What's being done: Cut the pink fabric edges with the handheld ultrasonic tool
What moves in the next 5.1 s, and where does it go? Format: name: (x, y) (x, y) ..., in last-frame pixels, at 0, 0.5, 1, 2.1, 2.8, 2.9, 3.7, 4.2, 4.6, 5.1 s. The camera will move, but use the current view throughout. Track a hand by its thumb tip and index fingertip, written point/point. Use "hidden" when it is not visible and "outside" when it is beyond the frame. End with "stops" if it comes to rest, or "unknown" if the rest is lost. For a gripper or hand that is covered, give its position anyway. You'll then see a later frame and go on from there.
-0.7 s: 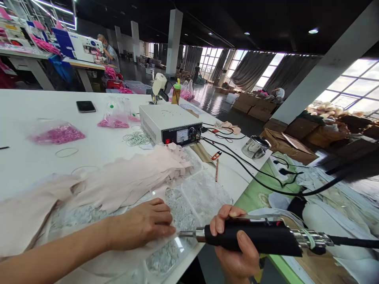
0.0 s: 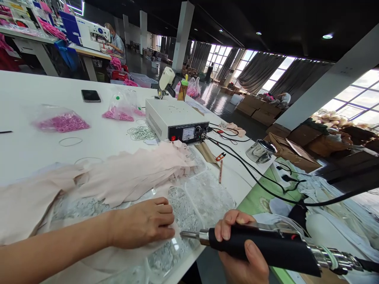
black handheld ultrasonic cutter: (264, 247) (262, 246) (265, 245) (266, 251) (273, 252) (278, 254) (263, 250) (251, 238) (258, 238) (268, 239)
pale pink fabric piece: (121, 258) (122, 258) (124, 257) (124, 258) (136, 255) (141, 251) (123, 265) (122, 267) (128, 262) (161, 236)
left hand: (171, 230)/(170, 239) (169, 228)/(166, 237) (170, 228)/(168, 236) (170, 228)/(168, 238) (167, 227)/(174, 238) (167, 226)/(176, 237) (166, 231)/(173, 235) (166, 232)/(172, 235) (166, 230)/(173, 234) (152, 221)/(175, 224)
right hand: (252, 239)/(240, 224) (252, 240)/(240, 224) (254, 239)/(241, 223) (249, 242)/(238, 230) (249, 248)/(238, 230) (247, 246)/(237, 230) (250, 250)/(238, 233) (235, 234)/(226, 221) (237, 232)/(230, 221) (239, 232)/(233, 225)

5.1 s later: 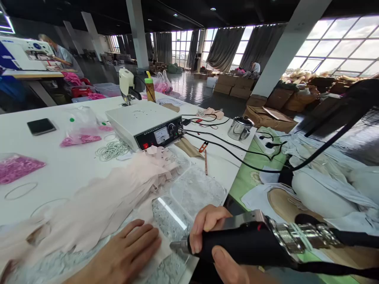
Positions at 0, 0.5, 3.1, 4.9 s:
black handheld ultrasonic cutter: (243, 244) (240, 243) (240, 234) (228, 208)
pale pink fabric piece: (151, 264) (151, 265) (164, 266) (138, 257)
left hand: (137, 251)/(164, 243) (131, 254)/(163, 244) (146, 262)/(160, 250) outside
right hand: (212, 248)/(208, 237) (215, 249)/(207, 234) (210, 239)/(207, 218) (209, 205)/(205, 195)

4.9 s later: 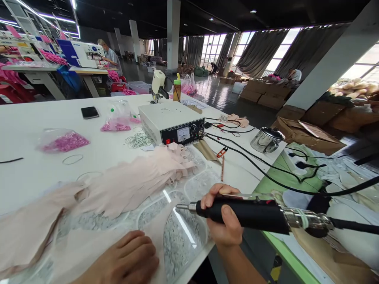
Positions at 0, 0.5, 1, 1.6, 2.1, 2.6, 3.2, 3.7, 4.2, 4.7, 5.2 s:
black handheld ultrasonic cutter: (246, 213) (235, 208) (234, 203) (235, 202) (233, 205) (235, 204) stops
pale pink fabric piece: (151, 235) (154, 234) (157, 234) (155, 242) (151, 245) (152, 246) (155, 239) (154, 242) (154, 246) (152, 251) (150, 252)
right hand: (225, 205)/(222, 196) (216, 199)/(212, 191) (215, 197)/(214, 190) (214, 196)/(214, 188) (217, 199)/(215, 190) (218, 198)/(217, 189) (219, 196)/(219, 188) stops

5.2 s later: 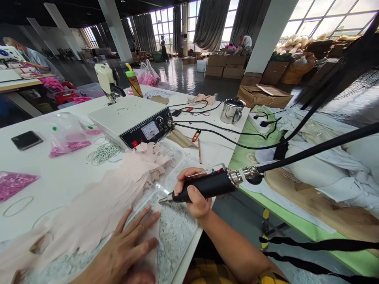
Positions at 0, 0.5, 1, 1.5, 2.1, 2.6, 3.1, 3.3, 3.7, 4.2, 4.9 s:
black handheld ultrasonic cutter: (206, 186) (205, 186) (206, 186) (203, 186) (205, 231) (199, 229) (199, 231) (204, 226) (204, 220) (211, 214) (203, 211)
pale pink fabric piece: (146, 264) (140, 266) (138, 268) (141, 267) outside outside outside outside outside (146, 265) (145, 264)
left hand: (155, 273)/(153, 248) (156, 275)/(153, 248) (157, 281)/(155, 252) outside/(154, 251) outside/(158, 252) outside/(158, 253) outside/(157, 253) outside/(158, 252) outside/(157, 250) outside/(156, 250) outside/(156, 251)
right hand: (189, 186)/(189, 178) (189, 185)/(188, 178) (189, 186)/(187, 178) (187, 185)/(186, 178) (194, 236)/(183, 226) (185, 237)/(177, 226) (184, 236)/(177, 229) (188, 230)/(182, 222) (184, 228)/(179, 218) (190, 221)/(185, 210) (184, 217)/(180, 210)

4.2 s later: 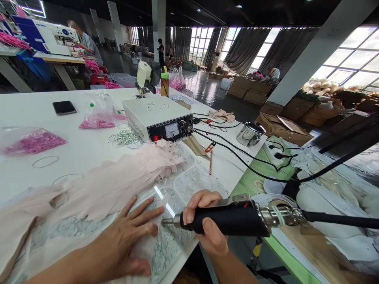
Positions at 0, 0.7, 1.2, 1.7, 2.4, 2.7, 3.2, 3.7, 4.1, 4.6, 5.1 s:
black handheld ultrasonic cutter: (228, 219) (220, 215) (222, 208) (220, 208) (245, 211) (244, 210) (230, 205) (237, 204) (235, 201) (236, 202) (239, 204)
pale pink fabric piece: (141, 251) (140, 250) (141, 250) (142, 249) (120, 267) (121, 271) (144, 254) (147, 254) (145, 256) (121, 268) (119, 272)
left hand: (150, 275)/(152, 241) (149, 276)/(152, 241) (149, 275)/(151, 241) (149, 276)/(151, 241) (110, 242)/(118, 232) (107, 241)/(106, 254) (139, 254)/(158, 238) (149, 247)/(170, 226) (146, 252)/(165, 236) (107, 240)/(112, 250) (84, 267)/(104, 278)
right hand: (206, 220)/(202, 209) (201, 215)/(196, 207) (204, 207)/(200, 198) (199, 205)/(196, 201) (231, 201)/(225, 193) (231, 200)/(225, 192) (218, 199)/(212, 190) (223, 197)/(216, 189) (223, 196)/(216, 187) (227, 191)/(222, 184) (184, 247)/(176, 249)

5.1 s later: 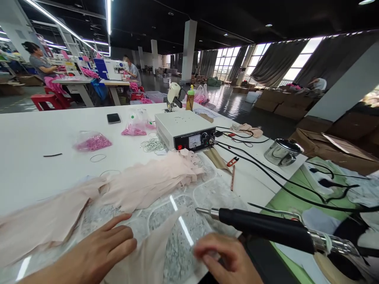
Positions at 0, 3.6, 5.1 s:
pale pink fabric piece: (142, 260) (108, 240) (99, 252)
red thread snips: (232, 162) hidden (183, 281)
left hand: (118, 245)/(130, 260) (149, 245)/(152, 234) (158, 264)/(140, 229)

